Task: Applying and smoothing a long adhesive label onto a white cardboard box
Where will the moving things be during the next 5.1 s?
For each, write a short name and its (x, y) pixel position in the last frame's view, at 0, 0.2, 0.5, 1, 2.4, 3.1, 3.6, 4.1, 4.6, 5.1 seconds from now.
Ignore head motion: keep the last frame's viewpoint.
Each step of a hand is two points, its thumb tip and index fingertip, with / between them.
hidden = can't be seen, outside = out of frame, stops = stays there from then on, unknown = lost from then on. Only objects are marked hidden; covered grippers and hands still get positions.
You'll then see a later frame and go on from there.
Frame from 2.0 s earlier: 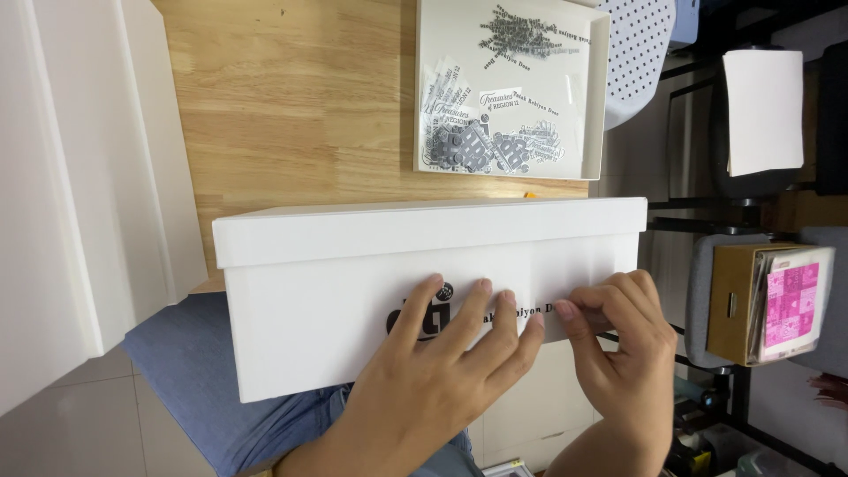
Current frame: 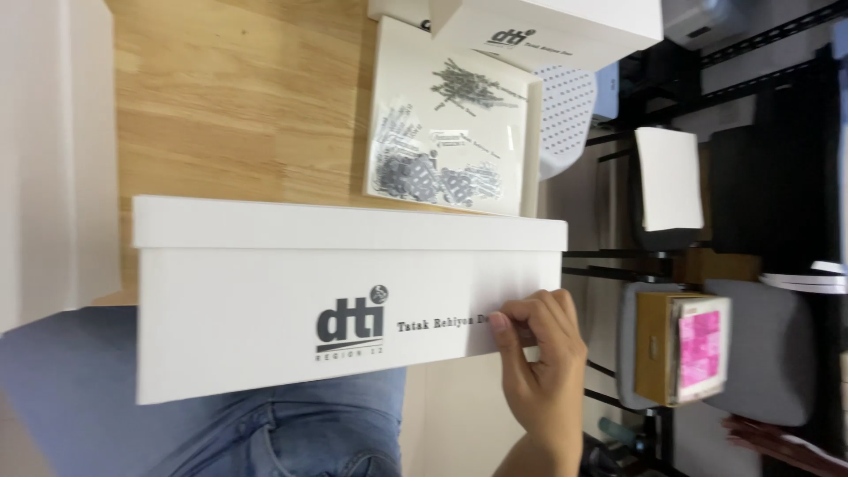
clear label transfer film strip: (488, 319) (492, 319) (493, 325) (489, 316) (494, 304) stops
right hand: (500, 313)/(498, 330) (502, 314)/(500, 330) (500, 315)/(502, 332) (497, 309)/(500, 335) (501, 298)/(501, 320) stops

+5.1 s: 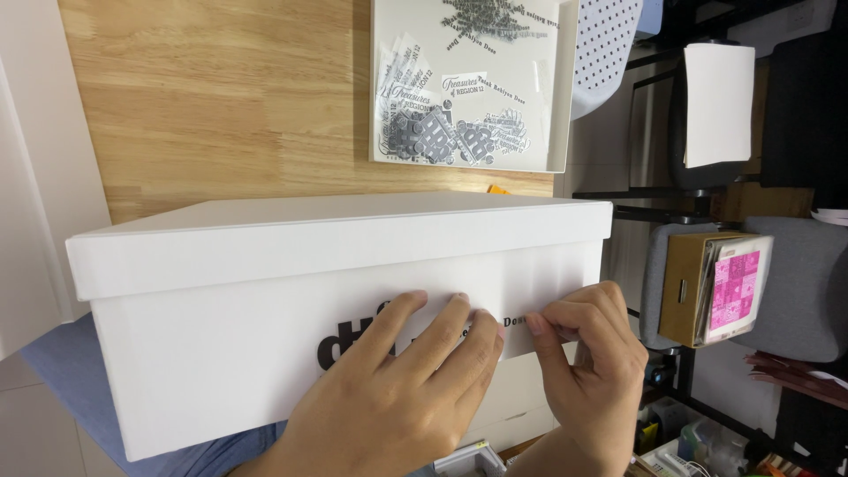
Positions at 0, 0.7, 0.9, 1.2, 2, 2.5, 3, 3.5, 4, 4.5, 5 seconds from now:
left hand: (494, 341)/(480, 327) (496, 344)/(482, 329) (495, 341)/(481, 330) (496, 341)/(484, 329) (497, 340)/(485, 332) (497, 340)/(485, 333) (492, 336)/(505, 321) (491, 340)/(492, 312) stops

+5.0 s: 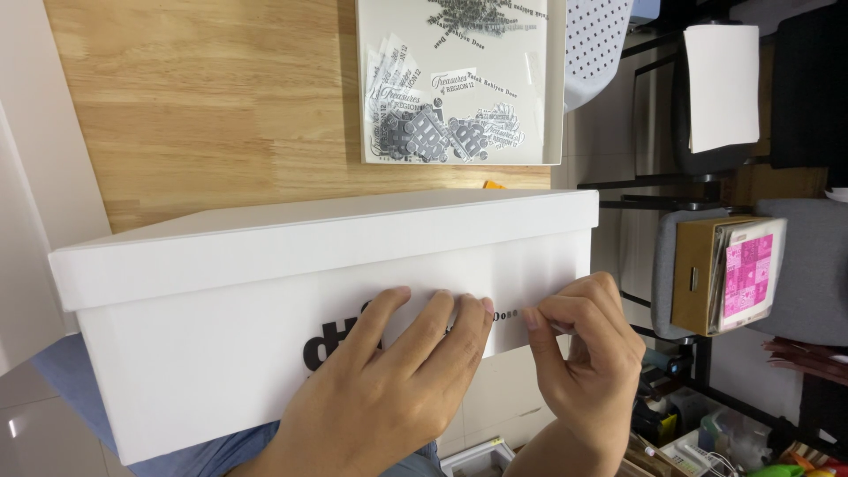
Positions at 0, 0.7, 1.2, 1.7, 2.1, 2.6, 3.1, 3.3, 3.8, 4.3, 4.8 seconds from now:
clear label transfer film strip: (522, 311) (526, 310) (527, 310) (529, 311) (530, 312) (532, 313) (537, 313) (540, 313) (544, 316) stops
right hand: (530, 300)/(537, 326) (539, 300)/(542, 325) (538, 298)/(544, 326) (541, 302)/(546, 325) (541, 302)/(547, 325) (544, 302)/(549, 327) (548, 304)/(554, 331) (550, 304)/(556, 332) (553, 309)/(561, 337) stops

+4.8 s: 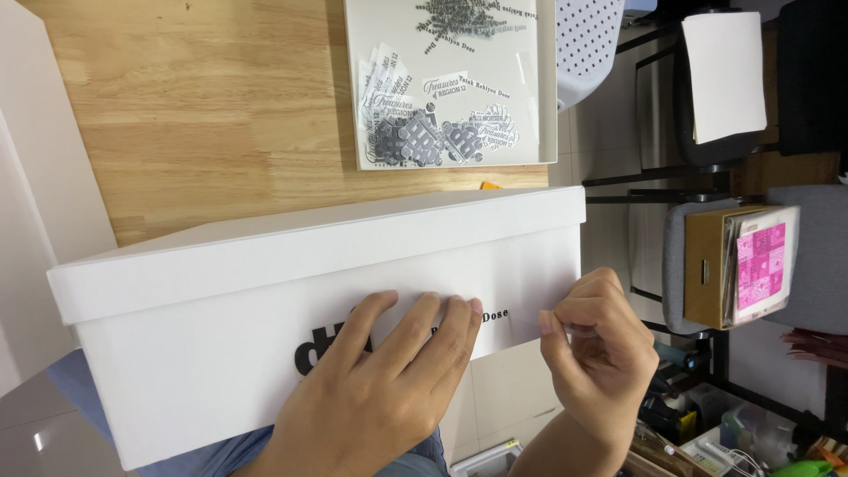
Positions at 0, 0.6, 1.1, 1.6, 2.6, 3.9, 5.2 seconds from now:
clear label transfer film strip: (538, 314) (548, 315) (594, 354) (654, 386) hidden hidden hidden
left hand: (463, 334)/(468, 305) (462, 337)/(476, 304) (466, 344)/(488, 322) (501, 360)/(480, 353) outside/(742, 476) outside/(722, 472) unknown
right hand: (543, 308)/(554, 334) (552, 310)/(560, 333) (613, 342)/(605, 356) (679, 380)/(667, 397) (606, 396)/(556, 360) (633, 432)/(626, 431) (597, 290)/(597, 288)

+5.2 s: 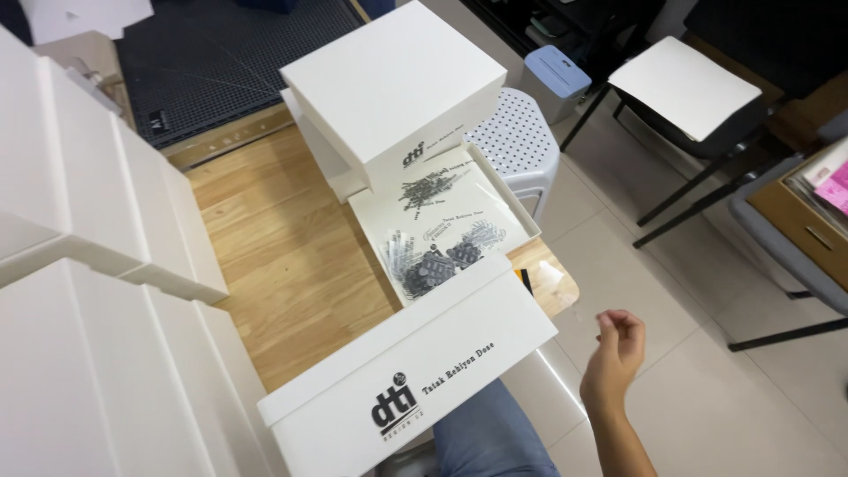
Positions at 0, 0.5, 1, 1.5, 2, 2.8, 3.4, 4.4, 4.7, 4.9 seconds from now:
right hand: (604, 323)/(605, 322) outside outside outside (391, 472)/(394, 475) (399, 469)/(401, 474) (383, 468)/(384, 468) (383, 469)/(381, 469) (398, 463)/(398, 465) (408, 459)/(407, 460)

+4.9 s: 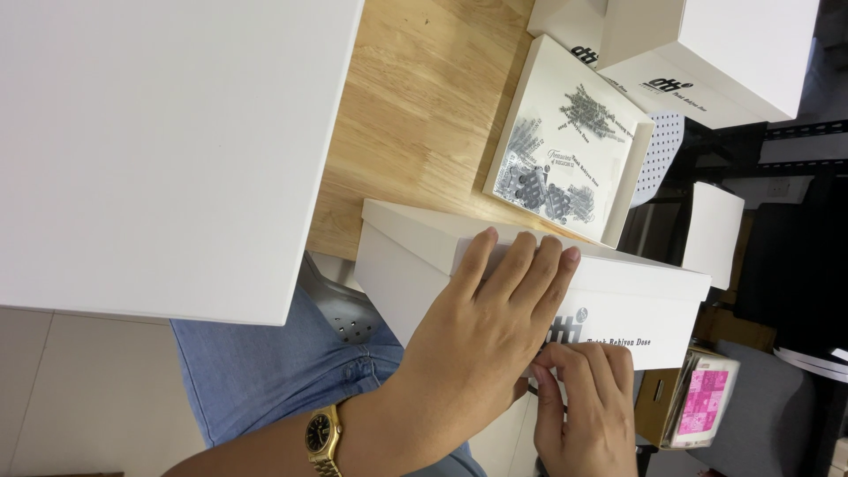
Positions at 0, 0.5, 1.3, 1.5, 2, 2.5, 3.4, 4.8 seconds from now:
left hand: (528, 340)/(571, 247) (527, 340)/(570, 248) (534, 343)/(572, 249) (532, 335)/(571, 248) (530, 334)/(570, 248) (533, 341)/(571, 250) (529, 360)/(576, 250) (519, 334)/(569, 243)

